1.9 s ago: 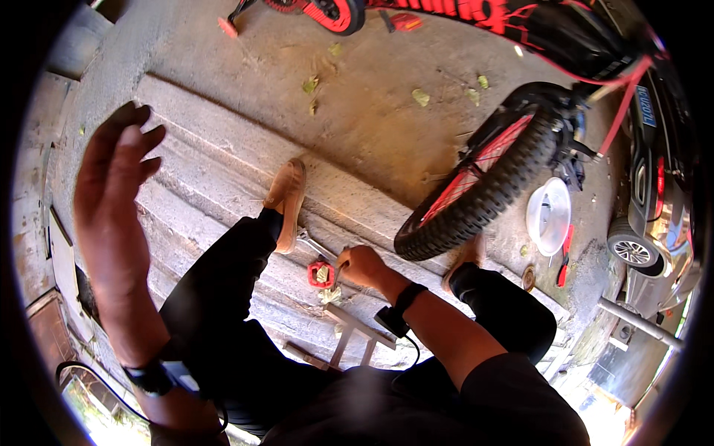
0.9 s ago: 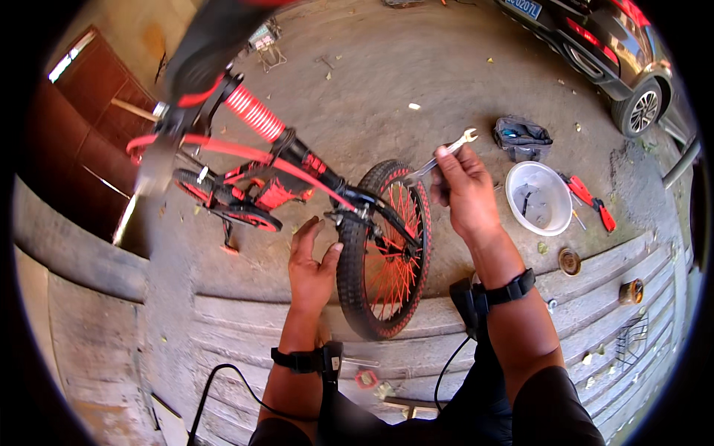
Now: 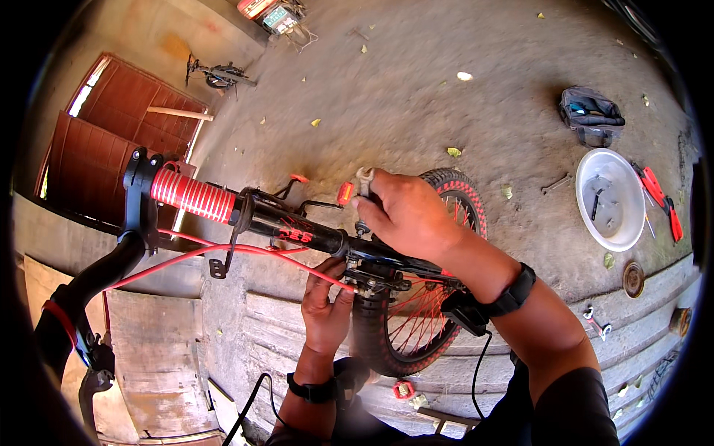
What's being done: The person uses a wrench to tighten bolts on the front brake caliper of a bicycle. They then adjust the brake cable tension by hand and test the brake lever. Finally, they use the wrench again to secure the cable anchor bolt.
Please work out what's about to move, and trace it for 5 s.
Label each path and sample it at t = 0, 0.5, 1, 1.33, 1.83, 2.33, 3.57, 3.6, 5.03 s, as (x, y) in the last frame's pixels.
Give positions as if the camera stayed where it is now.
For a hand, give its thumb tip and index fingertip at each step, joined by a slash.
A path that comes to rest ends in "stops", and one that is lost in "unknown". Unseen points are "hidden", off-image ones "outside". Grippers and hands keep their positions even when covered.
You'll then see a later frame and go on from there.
small silver open-end wrench: (364, 198) (343, 196) (335, 198) (341, 199) (383, 224) (393, 227) (376, 207) (377, 208) (355, 194)
right hand: (360, 205)/(377, 196) (342, 206)/(358, 197) (338, 211)/(352, 201) (340, 213)/(355, 202) (381, 230)/(383, 219) (414, 230)/(402, 224) (395, 198)/(381, 194) (394, 200)/(381, 196) (341, 173)/(355, 180)

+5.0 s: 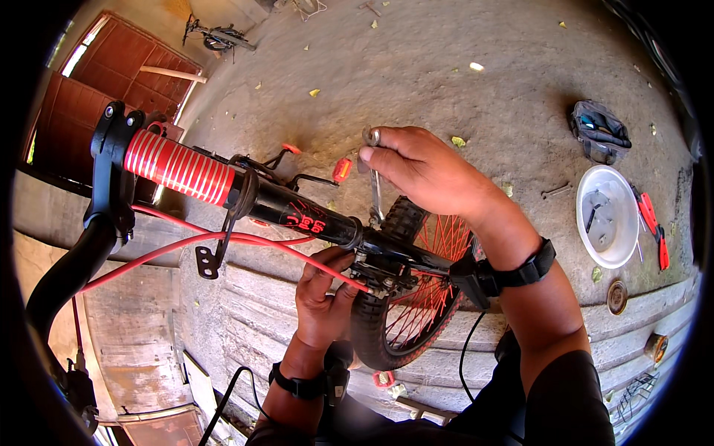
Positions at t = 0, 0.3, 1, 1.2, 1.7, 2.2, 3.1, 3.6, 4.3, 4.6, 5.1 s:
small silver open-end wrench: (375, 178) (370, 175) (364, 172) (361, 173) (360, 175) (358, 178) (415, 222) (380, 202) stops
right hand: (363, 153)/(374, 162) (355, 149)/(366, 161) (350, 146)/(359, 165) (344, 148)/(355, 164) (343, 148)/(359, 169) (342, 157)/(351, 172) (429, 237)/(403, 224) (363, 216)/(384, 209) (365, 219)/(383, 223) (366, 219)/(378, 228) (362, 214)/(388, 213)

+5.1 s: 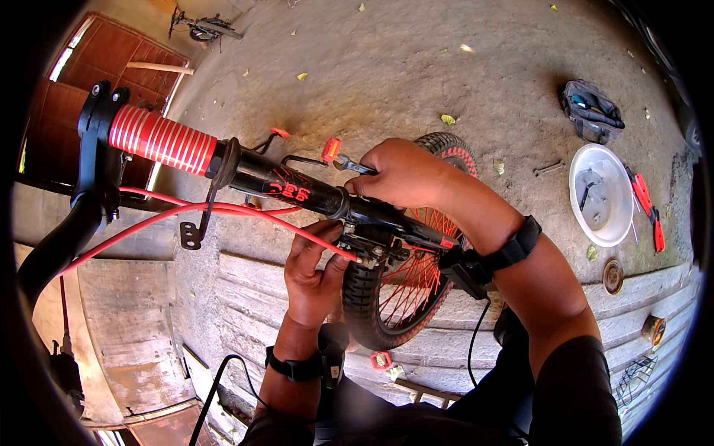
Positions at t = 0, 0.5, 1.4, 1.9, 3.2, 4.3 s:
small silver open-end wrench: (369, 171) (373, 171) (347, 166) (330, 169) hidden hidden
right hand: (350, 187)/(377, 187) (354, 195)/(363, 198) (346, 194)/(362, 197) (336, 191)/(340, 181) stops

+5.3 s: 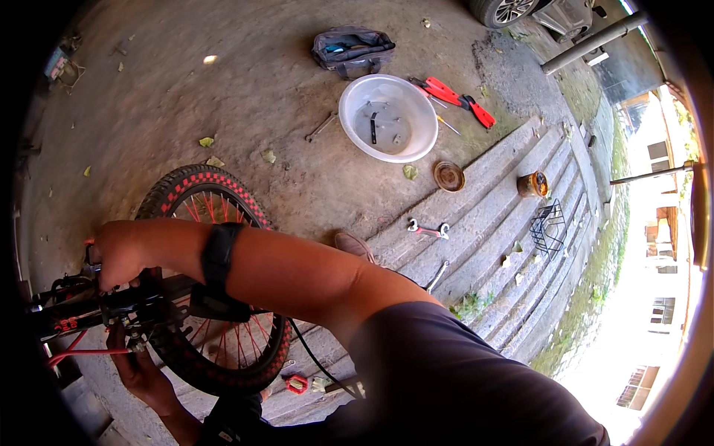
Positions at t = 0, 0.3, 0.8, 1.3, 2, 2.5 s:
small silver open-end wrench: (98, 266) (103, 264) (113, 258) (117, 255) (127, 252) (138, 251)
left hand: (134, 341)/(120, 323) (136, 345)/(122, 323) (150, 339)/(130, 323) (152, 335)/(133, 322) (155, 335)/(132, 321) (152, 322)/(132, 309)
right hand: (112, 288)/(118, 283) (119, 287)/(120, 279) (114, 282)/(127, 277) (118, 281)/(125, 279) (127, 267)/(130, 275) (135, 263)/(136, 255)

